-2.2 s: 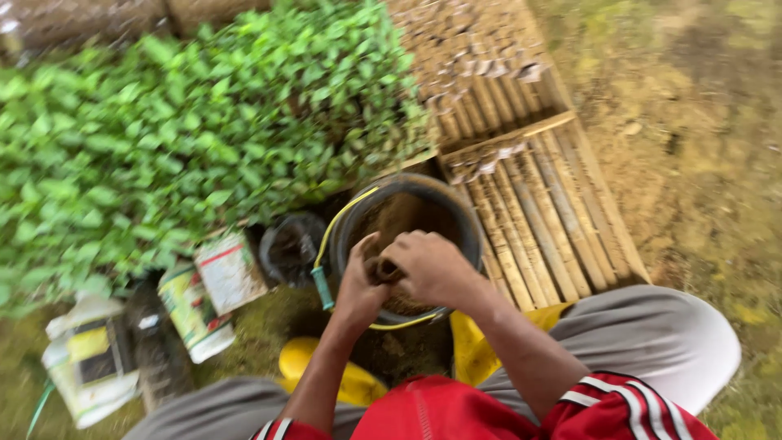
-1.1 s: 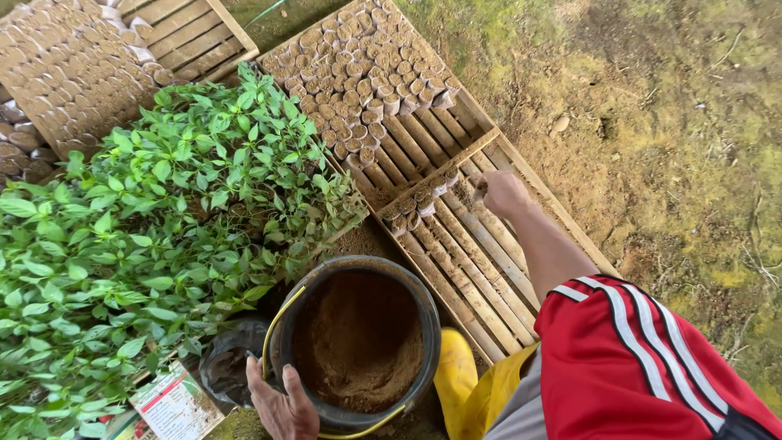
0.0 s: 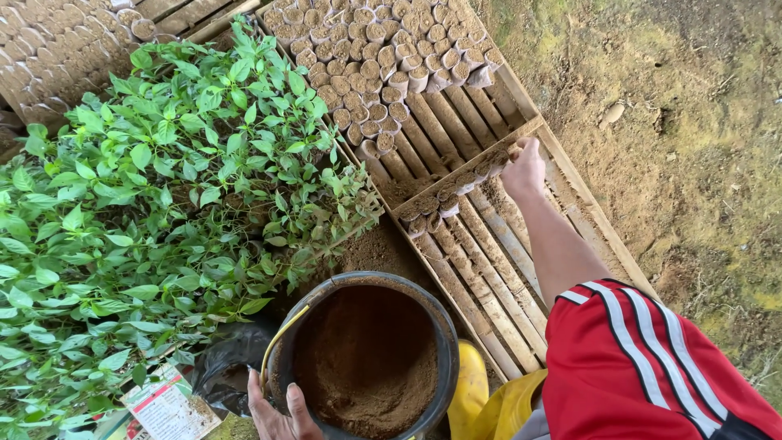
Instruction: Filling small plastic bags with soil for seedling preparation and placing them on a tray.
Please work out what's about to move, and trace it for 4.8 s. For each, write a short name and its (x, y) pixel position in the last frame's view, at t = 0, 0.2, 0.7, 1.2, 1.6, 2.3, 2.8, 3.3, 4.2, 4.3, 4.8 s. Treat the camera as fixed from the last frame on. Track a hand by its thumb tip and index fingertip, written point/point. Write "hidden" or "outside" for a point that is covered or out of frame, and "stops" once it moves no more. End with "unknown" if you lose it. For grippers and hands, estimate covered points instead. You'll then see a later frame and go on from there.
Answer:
small soil-filled plastic bag: (516, 152) (516, 150) (506, 156) (497, 161) stops
small clear plastic seedling bag: hidden hidden hidden hidden hidden (254, 400) (331, 412) (328, 420) (339, 402) (340, 403) (332, 407)
left hand: (290, 388)/(253, 375) (292, 390)/(253, 376) (275, 374)/(241, 358) (238, 394)/(243, 382) (212, 362)/(222, 358) (240, 409)/(249, 400) (317, 407)/(325, 395) (325, 428)/(324, 413) (328, 416)/(335, 403) (331, 410)/(336, 399) (328, 413)/(333, 397)
right hand: (512, 172)/(517, 143) (510, 173)/(522, 142) (452, 182)/(447, 163) (512, 312)/(492, 270) (514, 331)/(495, 288) (427, 412)/(408, 367) (350, 421)/(351, 417) (335, 432)/(346, 436) (368, 407)/(342, 378) (360, 421)/(332, 389) (343, 429)/(335, 428)

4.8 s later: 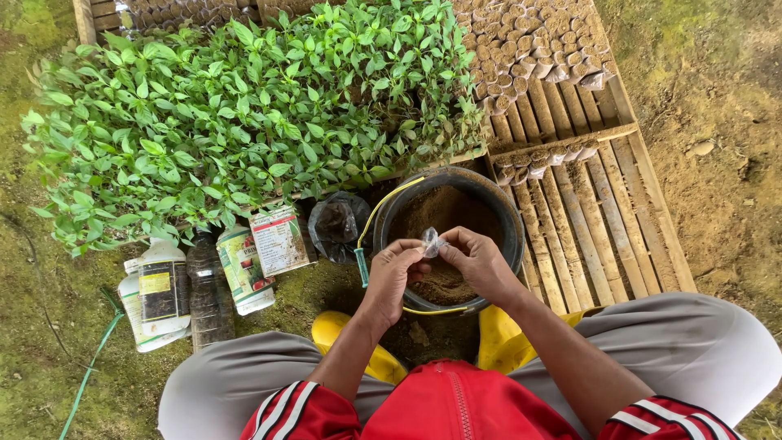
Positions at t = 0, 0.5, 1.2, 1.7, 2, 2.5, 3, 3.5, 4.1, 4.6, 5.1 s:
left hand: (421, 252)/(425, 246) (427, 257)/(431, 251) (424, 243)/(422, 240) (418, 244)/(423, 245) (421, 242)/(424, 241) (404, 227)/(412, 230) (394, 227)/(422, 238) (402, 228)/(419, 226) (430, 258)/(422, 246) (425, 267)/(423, 251) (429, 269)/(429, 256)
right hand: (441, 248)/(434, 248) (444, 243)/(438, 248) (446, 246)/(441, 248) (448, 245)/(442, 248) (450, 242)/(445, 246) (454, 238)/(449, 242) (449, 236)/(443, 242) (449, 236)/(442, 243) (446, 248)/(458, 225) (419, 249)/(446, 244) (451, 194)/(437, 215)

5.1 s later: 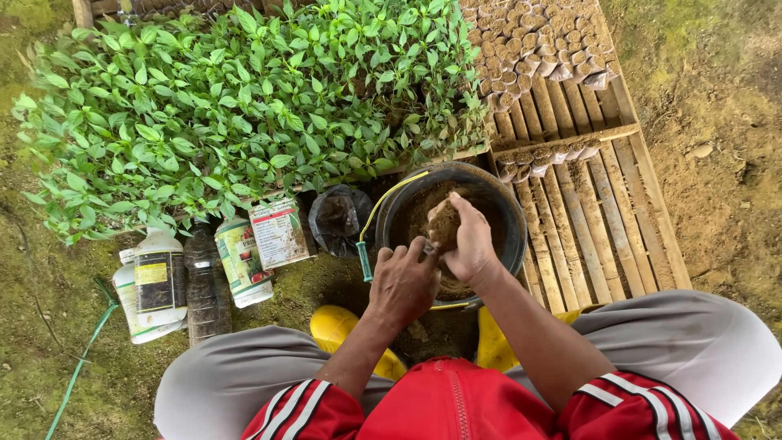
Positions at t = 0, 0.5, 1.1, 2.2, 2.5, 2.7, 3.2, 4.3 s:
small clear plastic seedling bag: (429, 248) (424, 250) (425, 246) (425, 246) (414, 241) stops
left hand: (432, 266)/(433, 253) (427, 267)/(433, 253) (425, 258)/(431, 247) (428, 254)/(433, 239) (417, 247)/(426, 234) (418, 252)/(424, 235) (429, 260)/(432, 241) (421, 249)/(423, 238)
right hand: (457, 191)/(443, 211) (438, 207)/(434, 237) (430, 255)/(420, 235) (463, 248)/(423, 240) (459, 231)/(446, 215) (444, 266)/(453, 247) (457, 209)/(448, 227) (431, 247)/(425, 242)

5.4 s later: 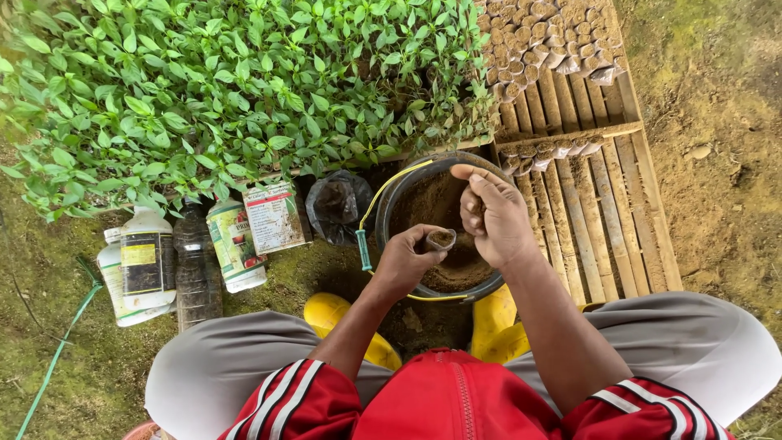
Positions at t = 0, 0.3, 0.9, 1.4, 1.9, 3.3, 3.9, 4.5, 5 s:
small clear plastic seedling bag: (440, 240) (444, 246) (432, 238) (426, 236) (427, 235) (424, 235) (437, 235) (606, 150) (640, 145)
left hand: (443, 251)/(446, 235) (449, 255)/(449, 230) (442, 250)/(438, 225) (438, 242)/(434, 220) (436, 245)/(438, 227) (437, 242)/(435, 227) (432, 252)/(430, 209) (409, 227)/(376, 196) (403, 225)/(369, 200)
right hand: (475, 179)/(457, 169) (474, 178)/(448, 183) (463, 204)/(429, 211) (465, 222)/(430, 229) (465, 226)/(433, 232) (452, 199)/(429, 210) (440, 257)/(430, 227) (584, 165)/(575, 168) (635, 166)/(621, 169)

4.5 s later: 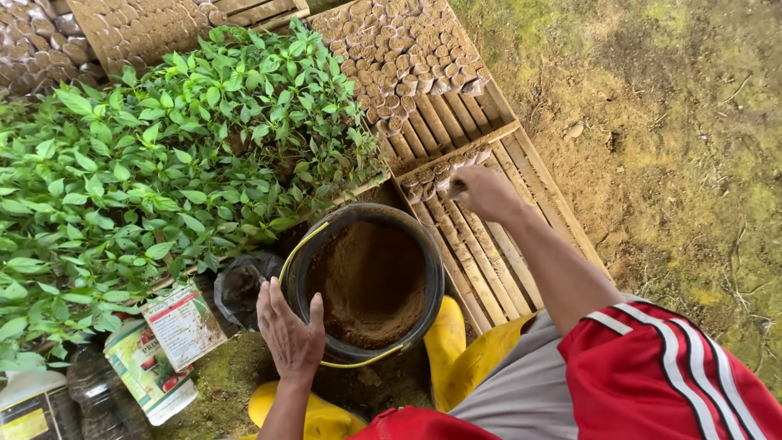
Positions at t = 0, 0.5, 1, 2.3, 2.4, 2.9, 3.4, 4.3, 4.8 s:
small clear plastic seedling bag: (457, 189) (507, 166) (490, 149) (475, 131) (492, 146) stops
left hand: (319, 299)/(274, 280) (314, 297)/(272, 283) (314, 304)/(273, 291) (314, 300)/(272, 289) (306, 302)/(260, 293) (296, 307)/(271, 286) (257, 302)/(261, 298) (265, 296)/(262, 282) (262, 297)/(261, 292)
right hand: (462, 190)/(455, 194) (516, 167)/(506, 172) (504, 151)/(490, 145) (480, 150)/(485, 124) (454, 148)/(459, 130) (407, 173)/(389, 153) (462, 224)/(448, 193) (450, 215)/(444, 191) (448, 220)/(438, 193)

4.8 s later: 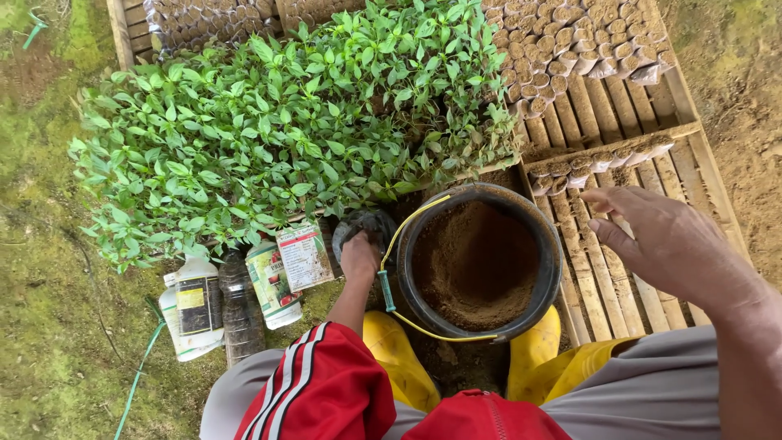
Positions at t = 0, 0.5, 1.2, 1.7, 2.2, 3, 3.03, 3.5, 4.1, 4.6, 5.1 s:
small empty clear plastic bag: hidden (411, 241) (518, 293) (498, 286) (467, 297) (457, 285) (458, 284) (461, 281) (462, 279) (448, 285) (458, 278)
bunch of empty clear plastic bags: hidden (418, 237) (492, 267) stops
left hand: (370, 247)/(370, 243) (398, 244)/(397, 234) (441, 298)/(439, 272) (449, 300)/(447, 279) (461, 292)/(463, 287) (434, 273)/(447, 281) (434, 274)/(448, 280) (446, 285)/(452, 282) (454, 286)/(456, 284) (444, 275)/(453, 290) (453, 282)/(453, 281)
right hand: (600, 225)/(595, 191) (607, 220)/(599, 188) (544, 267)/(550, 265) (500, 280)/(506, 282) (467, 285)/(463, 296) (470, 282)/(463, 287) (470, 281)/(463, 287) (476, 276)/(465, 283) (478, 271)/(467, 276) (462, 288)/(458, 278) (472, 276)/(467, 281)

